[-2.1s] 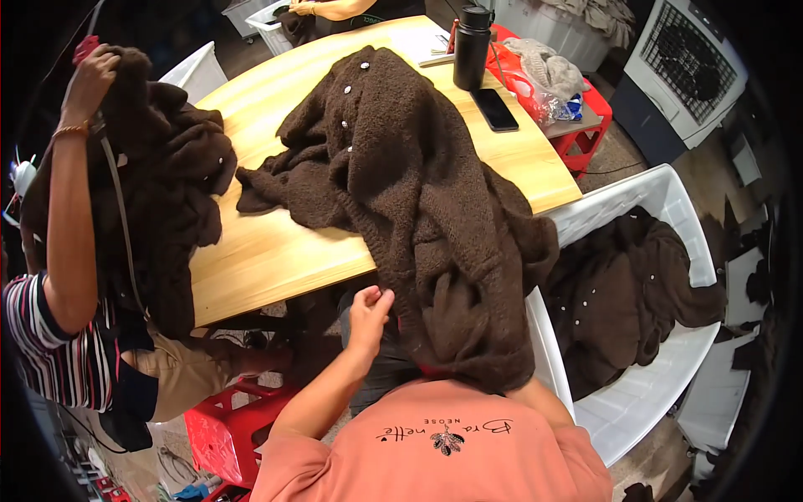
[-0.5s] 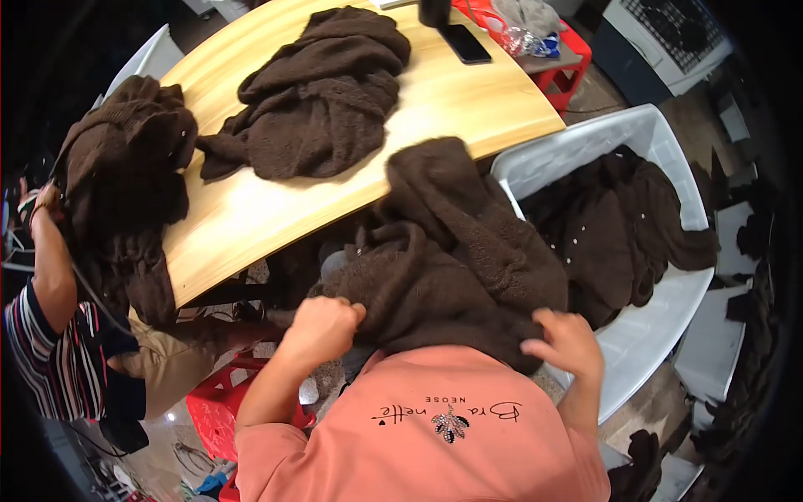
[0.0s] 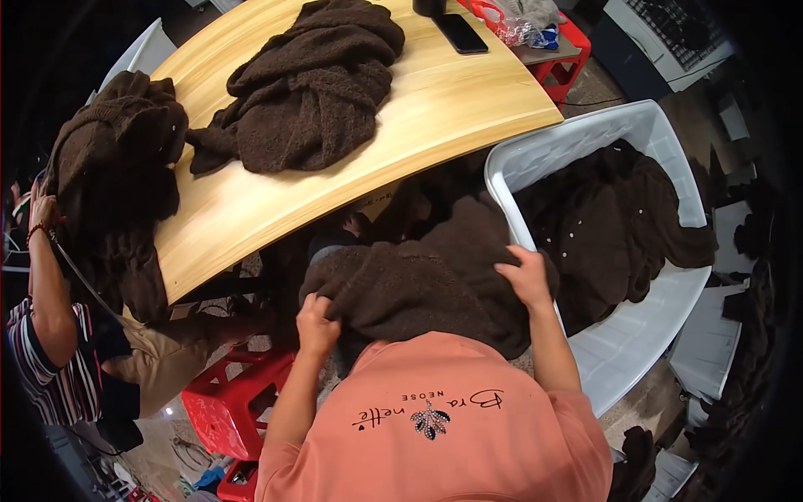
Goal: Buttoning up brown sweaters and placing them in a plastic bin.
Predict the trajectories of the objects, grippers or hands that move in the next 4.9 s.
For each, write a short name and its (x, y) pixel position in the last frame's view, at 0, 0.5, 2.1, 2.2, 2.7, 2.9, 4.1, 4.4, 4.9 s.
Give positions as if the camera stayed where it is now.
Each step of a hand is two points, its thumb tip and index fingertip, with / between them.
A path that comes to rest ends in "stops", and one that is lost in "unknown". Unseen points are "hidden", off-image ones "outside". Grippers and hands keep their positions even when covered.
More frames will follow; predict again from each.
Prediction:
brown buttoned sweater: (427, 289) (409, 339) (436, 286) (437, 287) (431, 278) (427, 274) (428, 279) (422, 280) (418, 290)
left hand: (333, 319)/(329, 305) (212, 347)/(198, 334) (396, 295)/(379, 272) (401, 301)/(386, 278) (397, 299)/(398, 293) (407, 311)/(401, 303) (380, 278)/(384, 273) stops
right hand: (501, 269)/(503, 252) (603, 328)/(605, 312) (486, 280)/(482, 268) (486, 283)/(483, 271) (442, 320)/(433, 294) (417, 310)/(409, 287) (425, 306)/(429, 289) (429, 297)/(423, 289) (425, 278)/(414, 275)

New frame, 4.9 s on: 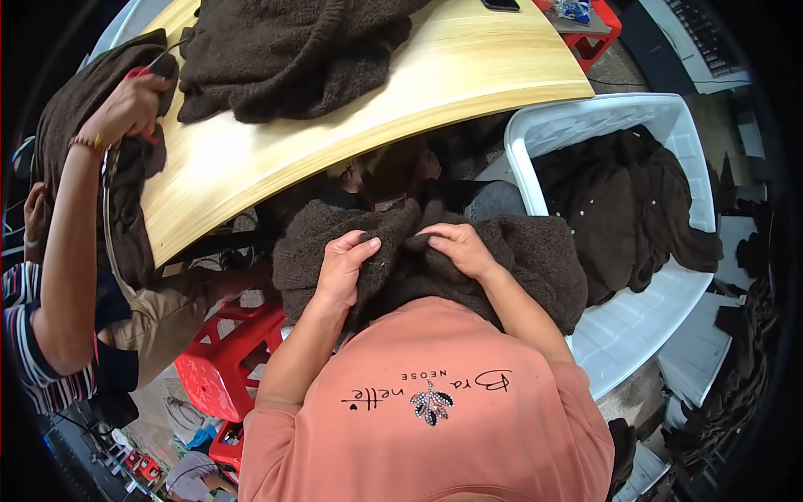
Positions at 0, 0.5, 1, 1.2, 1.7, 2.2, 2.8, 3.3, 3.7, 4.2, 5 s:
brown buttoned sweater: (420, 257) (431, 239) (430, 237) (431, 237) (428, 233) (425, 234) (419, 231) (422, 254) (410, 252) (403, 247) (424, 252)
left hand: (381, 242)/(384, 237) (406, 244)/(408, 249) (403, 251)/(408, 254) (404, 255)/(407, 256) (396, 269)/(406, 261) (390, 268)/(401, 261) (385, 267)/(391, 262) (393, 258)/(394, 251) (398, 271)/(392, 265) (401, 276)/(399, 276) (347, 234)/(352, 228)
right hand: (428, 244)/(417, 240) (418, 280)/(414, 263) (423, 273)/(420, 265) (422, 269)/(419, 263) (418, 277)/(417, 265) (420, 268)/(419, 259) (415, 262)/(407, 253) (435, 245)/(430, 238) (431, 260)/(424, 227) (416, 263)/(419, 249) (471, 253)/(463, 240)

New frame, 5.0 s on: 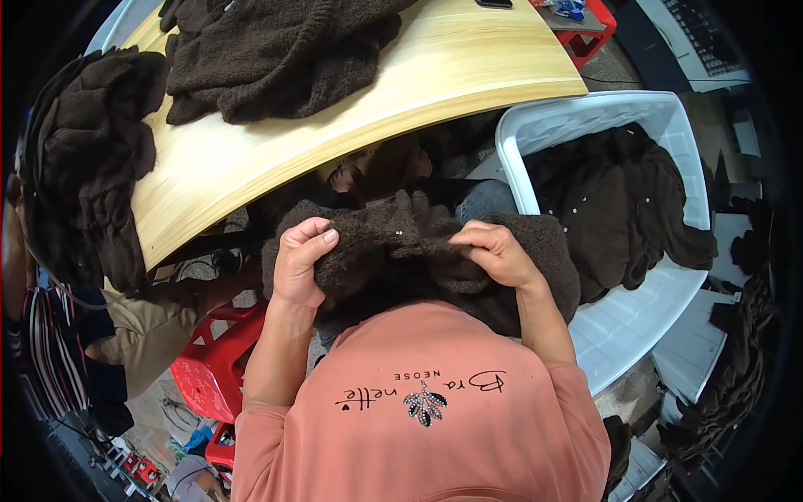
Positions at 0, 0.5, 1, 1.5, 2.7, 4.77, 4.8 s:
brown buttoned sweater: (414, 255) (423, 242) (419, 235) (398, 239) (404, 228) (392, 259) (392, 258)
left hand: (335, 237)/(341, 231) (409, 268)/(413, 264) (395, 259)/(402, 256) (390, 269)/(395, 257) (384, 275)/(393, 271) (364, 253)/(365, 258) (367, 253)/(366, 256)
right hand: (463, 254)/(454, 241) (425, 284)/(420, 279) (416, 269)/(411, 262) (418, 267)/(405, 258) (410, 266)/(410, 264) (403, 258)/(399, 252) (404, 259)/(400, 253)

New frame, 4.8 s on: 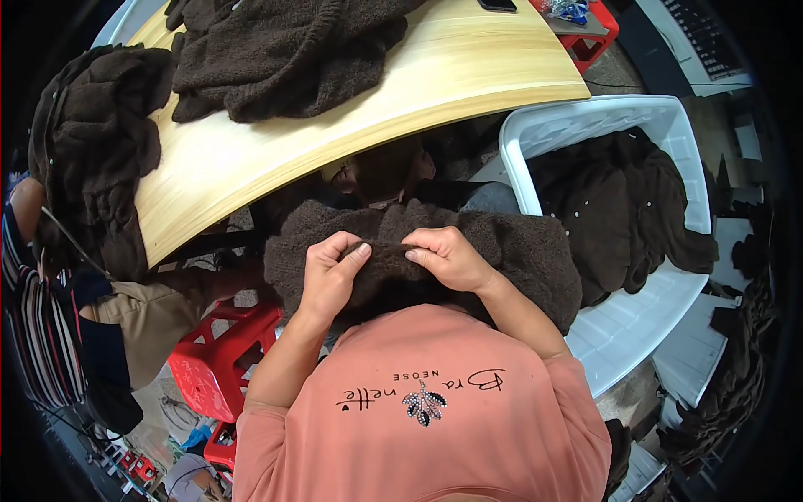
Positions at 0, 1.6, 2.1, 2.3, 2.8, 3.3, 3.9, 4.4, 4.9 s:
brown buttoned sweater: (395, 257) (423, 239) (419, 232) (408, 224) (413, 227) stops
left hand: (371, 252)/(369, 255) (385, 252)/(384, 246) (396, 258)/(398, 252) (393, 262)/(394, 251) (389, 266)/(394, 257) (389, 268)/(395, 262) (393, 268)/(396, 257) (399, 272)/(407, 257) (389, 270)/(398, 257)
right hand: (406, 258)/(403, 252) (430, 280)/(418, 269) (415, 267)/(413, 264) (412, 262)/(413, 261) (416, 262)/(408, 251) (413, 269)/(411, 258) (418, 271)/(412, 260) (421, 268)/(423, 257) (419, 264)/(411, 249)

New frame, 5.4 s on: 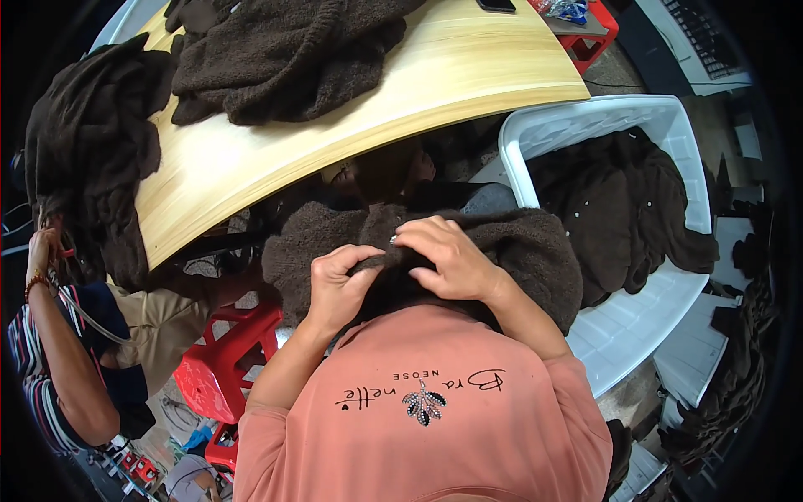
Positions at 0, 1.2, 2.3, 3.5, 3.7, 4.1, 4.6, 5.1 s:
brown buttoned sweater: (397, 257) (411, 248) (404, 230) (423, 260) (423, 263) (427, 239) (450, 222) (521, 229)
left hand: (375, 263)/(380, 254) (381, 255)/(380, 249) (388, 262)/(396, 252) (337, 299)/(345, 277) (323, 288)/(327, 275) (330, 243)/(339, 225) (394, 295)/(368, 207) (517, 184)/(539, 159)
right hand: (421, 260)/(409, 242) (448, 257)/(437, 252) (413, 264)/(405, 253) (484, 277)/(470, 247) (479, 292)/(469, 275) (449, 314)/(452, 306) (432, 262)/(438, 236) (556, 292)/(592, 274)

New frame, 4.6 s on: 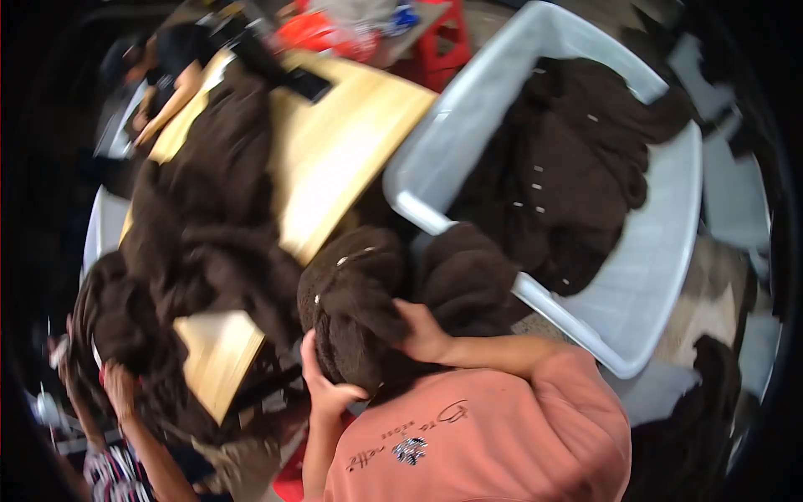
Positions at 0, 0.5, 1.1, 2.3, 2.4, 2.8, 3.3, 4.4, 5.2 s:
brown buttoned sweater: (395, 295) (421, 279) (538, 235) hidden hidden hidden hidden hidden hidden
brown buttoned sweater: (207, 257) (207, 257) (207, 257) (278, 345) (281, 345) (302, 326) (344, 345) (426, 316) (400, 329)
left hand: (364, 380)/(315, 330) (361, 268)/(370, 231) (428, 188)/(412, 146) (290, 368)/(281, 356) (250, 342)/(224, 327) (220, 321)/(211, 306) (349, 434)/(345, 422) (352, 385)/(343, 379) (422, 252)/(422, 240)
right hand: (383, 341)/(374, 321) (475, 314)/(500, 275) (464, 333)/(463, 317) (385, 352)/(378, 365) (380, 353)/(372, 362) (367, 340)/(357, 334) (590, 208)/(588, 190) (560, 252)/(553, 247) (426, 310)/(421, 300)

